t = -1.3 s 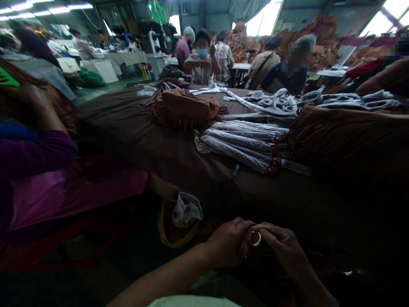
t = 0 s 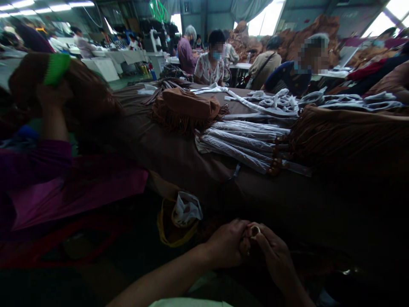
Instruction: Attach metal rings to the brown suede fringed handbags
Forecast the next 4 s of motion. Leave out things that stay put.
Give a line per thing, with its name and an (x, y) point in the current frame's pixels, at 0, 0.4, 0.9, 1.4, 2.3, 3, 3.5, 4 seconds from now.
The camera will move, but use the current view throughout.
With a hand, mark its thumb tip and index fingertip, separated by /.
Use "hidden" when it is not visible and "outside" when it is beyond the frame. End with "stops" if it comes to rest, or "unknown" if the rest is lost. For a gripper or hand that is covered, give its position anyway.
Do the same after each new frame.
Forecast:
left hand: (248, 247)/(255, 231) (250, 251)/(257, 230) (252, 252)/(255, 231) (250, 244)/(252, 234) (250, 244)/(252, 237) stops
right hand: (255, 233)/(248, 226) (253, 235)/(251, 226) (252, 234)/(247, 224) (252, 235)/(252, 221) (254, 231)/(248, 228) (252, 232)/(246, 237) stops

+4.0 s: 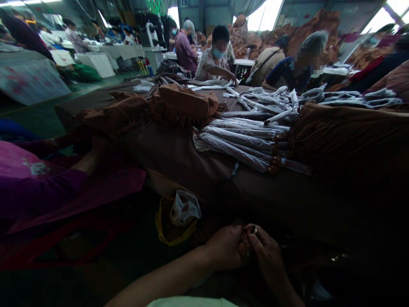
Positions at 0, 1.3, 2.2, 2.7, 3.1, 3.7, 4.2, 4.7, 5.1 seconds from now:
left hand: (249, 248)/(250, 239) (258, 262)/(253, 226) (259, 259)/(259, 229) (258, 259)/(259, 232) (258, 261)/(260, 235) (258, 260)/(259, 235) (256, 257)/(252, 235) stops
right hand: (251, 233)/(244, 234) (260, 230)/(252, 222) (252, 231)/(248, 219) (248, 230)/(245, 216) (258, 224)/(247, 224) (259, 224)/(247, 222) (252, 233)/(252, 223) (253, 231)/(250, 224) (250, 228)/(249, 224)

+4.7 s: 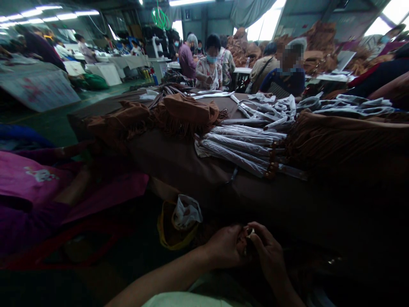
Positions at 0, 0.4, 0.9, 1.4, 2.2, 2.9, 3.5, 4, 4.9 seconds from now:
gold metal ring: (251, 232) (249, 230) (249, 230) (247, 231) (236, 225) (237, 229) (232, 225) (246, 246) (254, 265)
brown suede fringed handbag: (251, 259) (250, 260) (249, 261) (247, 258) (237, 249) (238, 253) (234, 251) (246, 265) (252, 283)
left hand: (253, 261)/(250, 238) (250, 260)/(249, 237) (251, 256)/(249, 238) (250, 257)/(248, 235) (232, 231)/(236, 226) (234, 227)/(238, 234) (229, 223)/(232, 232) (238, 255)/(245, 235) (248, 261)/(250, 243)
right hand: (250, 233)/(248, 226) (248, 231)/(247, 226) (245, 233)/(246, 223) (248, 226)/(244, 230) (241, 228)/(237, 227) (241, 225)/(243, 238) (237, 223)/(231, 228) (251, 243)/(247, 238) (257, 275)/(255, 280)

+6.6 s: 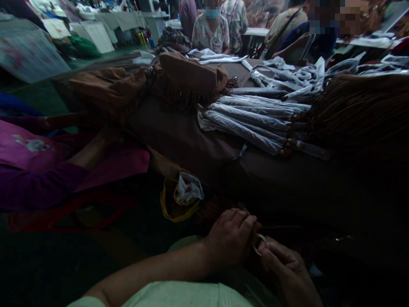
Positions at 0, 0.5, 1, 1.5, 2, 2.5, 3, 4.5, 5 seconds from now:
gold metal ring: (259, 245) (262, 235) (260, 242) (257, 236) (247, 218) (244, 216) (245, 220) (242, 242) hidden
brown suede fringed handbag: (256, 263) (256, 258) (257, 255) (254, 252) (253, 247) (249, 243) (252, 247) (271, 251) (271, 242)
left hand: (255, 235)/(257, 221) (262, 249)/(264, 218) (261, 250)/(266, 235) (258, 242)/(261, 236) (248, 221)/(250, 232) (247, 221)/(250, 229) (247, 226)/(249, 231) (249, 250)/(258, 239) (255, 254)/(261, 240)
right hand: (259, 248)/(263, 266) (254, 241)/(262, 238) (265, 234)/(260, 261) (261, 229)/(254, 256) (257, 221)/(256, 220) (249, 217)/(245, 219) (259, 219)/(254, 233) (242, 235)/(233, 243) (254, 244)/(256, 262)

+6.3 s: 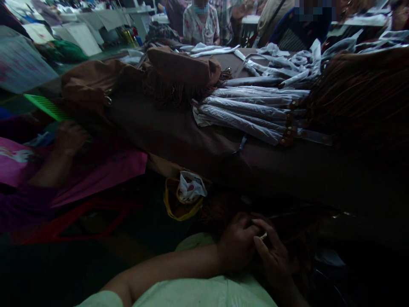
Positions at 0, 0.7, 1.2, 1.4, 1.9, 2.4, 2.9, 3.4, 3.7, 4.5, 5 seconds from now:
gold metal ring: (263, 237) (258, 230) (259, 226) (253, 218) (252, 210) (240, 209) (235, 211) (240, 224) (248, 228) (249, 216) (256, 222)
brown suede fringed handbag: (286, 243) (284, 238) (263, 250) (259, 244) (253, 239) (245, 235) (240, 235) (252, 244) (256, 244) (245, 236) (250, 243)
left hand: (262, 240)/(266, 230) (256, 232)/(261, 222) (258, 229)/(263, 221) (257, 226)/(262, 221) (251, 215)/(251, 213) (239, 213)/(240, 212) (235, 218)/(236, 212) (254, 241)/(264, 211) (251, 250)/(258, 224) (248, 220)/(250, 211) (259, 226)/(250, 221)
right hand: (255, 236)/(254, 222) (252, 229)/(250, 214) (258, 224)/(252, 212) (258, 217)/(253, 214) (252, 209)/(249, 208) (242, 207)/(239, 208) (237, 206)/(235, 206) (242, 216)/(239, 221) (252, 223)/(248, 227) (258, 214)/(237, 204) (264, 198)/(251, 215)

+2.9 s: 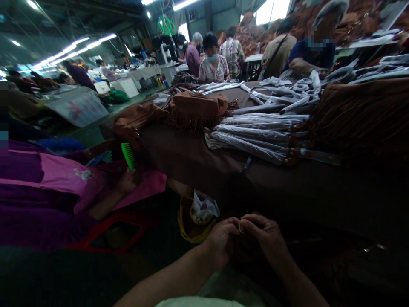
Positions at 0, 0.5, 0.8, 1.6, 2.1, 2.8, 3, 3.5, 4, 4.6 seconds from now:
gold metal ring: (241, 227) (243, 238) (249, 241) (254, 232) (263, 240) (250, 228) (245, 225) (243, 223) (241, 221) (239, 219)
brown suede fringed handbag: (246, 251) (255, 259) (259, 259) (250, 252) (256, 261) (249, 248) (244, 245) (243, 246) (241, 244) (236, 242)
left hand: (241, 233)/(242, 228) (258, 257)/(268, 227) (254, 265)/(264, 242) (252, 235)/(257, 228) (263, 242)/(257, 240) (249, 231)/(247, 226) (247, 228)/(244, 224) (244, 229)/(243, 222) (238, 225)/(241, 220) (233, 219)/(239, 218)
right hand: (242, 222)/(241, 223) (245, 229)/(243, 235) (253, 236)/(250, 240) (260, 228)/(242, 219) (269, 215)/(258, 234) (256, 206)/(246, 218) (254, 219)/(251, 218) (246, 213)/(249, 230) (248, 212)/(248, 222) (239, 222)/(235, 214)

